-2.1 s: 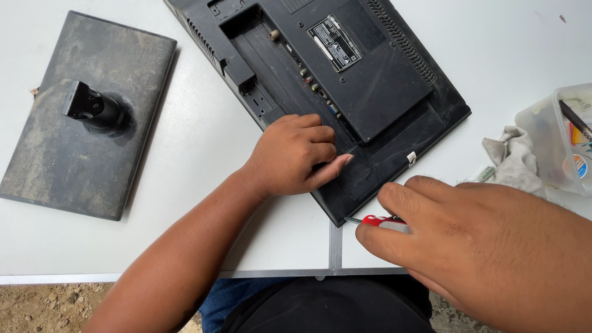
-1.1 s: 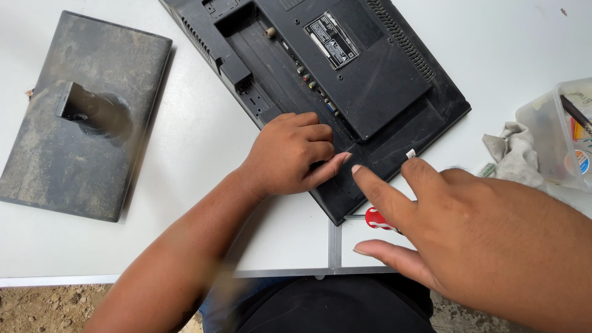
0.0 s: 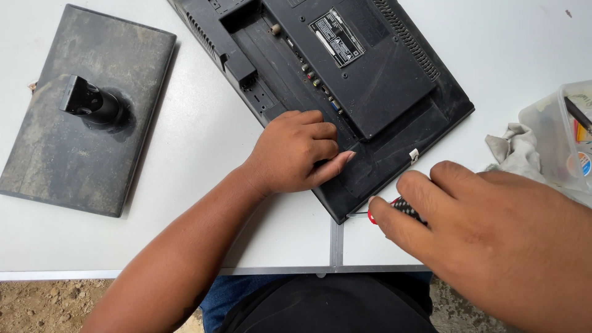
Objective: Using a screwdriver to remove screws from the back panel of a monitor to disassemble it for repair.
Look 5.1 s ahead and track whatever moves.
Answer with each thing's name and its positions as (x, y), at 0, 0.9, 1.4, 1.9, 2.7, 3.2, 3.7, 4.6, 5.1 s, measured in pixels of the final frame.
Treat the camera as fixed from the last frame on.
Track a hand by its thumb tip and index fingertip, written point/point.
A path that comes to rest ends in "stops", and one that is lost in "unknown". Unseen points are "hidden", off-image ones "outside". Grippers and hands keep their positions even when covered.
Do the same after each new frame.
stars-and-stripes screwdriver: (394, 209) (383, 209) (390, 219) (392, 228) (392, 227) (407, 227) (455, 239) (406, 232) (385, 228)
right hand: (435, 235)/(379, 208) (380, 221)/(389, 153) (381, 252)/(393, 177) (382, 281)/(404, 200) (424, 240)/(423, 249) (434, 245)/(446, 253) (495, 251)/(486, 270) (345, 222)/(352, 213) (353, 223)/(363, 215)

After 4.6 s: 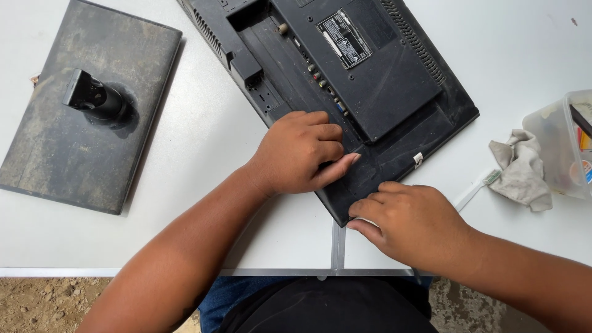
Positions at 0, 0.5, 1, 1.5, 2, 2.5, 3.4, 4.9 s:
stars-and-stripes screwdriver: (414, 237) (392, 233) (436, 199) (412, 198) (411, 197) (408, 199) (404, 210) (387, 206)
left hand: (358, 156)/(328, 163) (357, 155)/(326, 162) (357, 156)/(326, 162) (357, 155)/(326, 161) (357, 155)/(325, 161) (356, 156)/(325, 162) (358, 156)/(326, 162) (380, 225)/(399, 215)
right hand: (351, 226)/(358, 217) (360, 227)/(370, 219) (432, 173)/(452, 172) (404, 177)/(418, 180) (403, 175)/(419, 177) (401, 175)/(415, 176) (386, 205)/(416, 177) (421, 223)/(403, 206)

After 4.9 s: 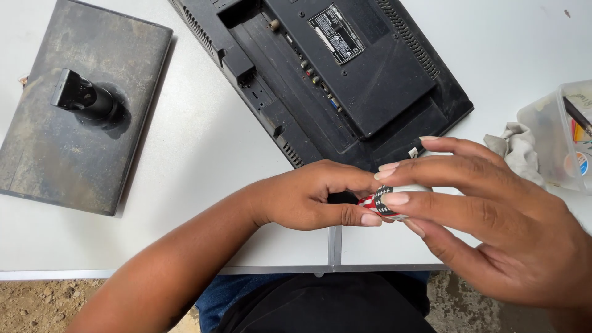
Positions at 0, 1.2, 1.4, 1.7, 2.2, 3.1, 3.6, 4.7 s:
stars-and-stripes screwdriver: (380, 202) (378, 203) (374, 202) (381, 216) (382, 208) (380, 196) (384, 198) (442, 132)
left hand: (373, 221)/(393, 211) (371, 228)/(378, 213) (373, 242)/(368, 198) (369, 227)/(381, 213) (370, 222)/(385, 207) (381, 231)/(389, 185) (383, 230)/(394, 188) (356, 137)/(360, 125)
right hand: (413, 219)/(395, 202) (393, 228)/(383, 193) (367, 227)/(379, 180) (385, 238)/(358, 203) (394, 221)/(369, 192) (386, 212)/(386, 173) (396, 211)/(393, 176) (492, 130)/(499, 127)

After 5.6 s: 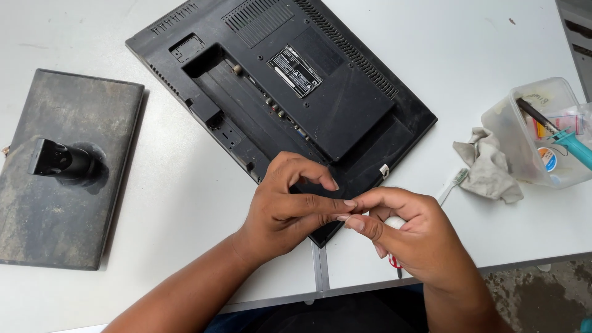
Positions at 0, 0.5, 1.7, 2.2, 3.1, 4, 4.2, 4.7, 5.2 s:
stars-and-stripes screwdriver: (395, 254) (565, 227) (487, 147) (459, 143) (445, 144) (449, 152) (458, 145) (445, 143) (456, 139)
left hand: (340, 210)/(350, 205) (362, 232)/(370, 192) (342, 190)/(342, 146) (337, 187)/(344, 145) (337, 185)/(344, 145) (342, 188)/(348, 155) stops
right hand: (350, 220)/(347, 209) (540, 140)/(537, 138) (569, 77)/(536, 111) (528, 81)/(501, 109) (472, 110)/(470, 125) (516, 102)/(480, 128) (576, 173)/(498, 116) (499, 136)/(481, 115) (472, 142)/(476, 114)

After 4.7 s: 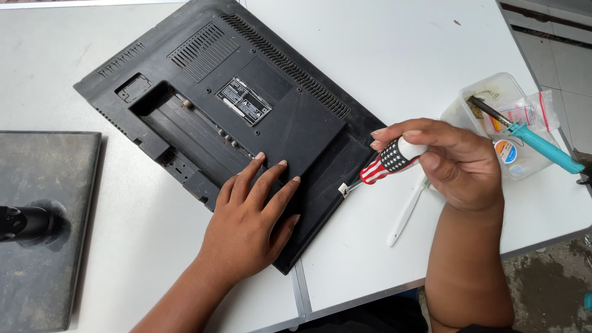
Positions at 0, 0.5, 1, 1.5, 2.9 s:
right hand: (428, 156)/(408, 138) (401, 165)/(402, 137) (408, 185)/(409, 159) (417, 166)/(429, 137) (407, 169)/(426, 138)

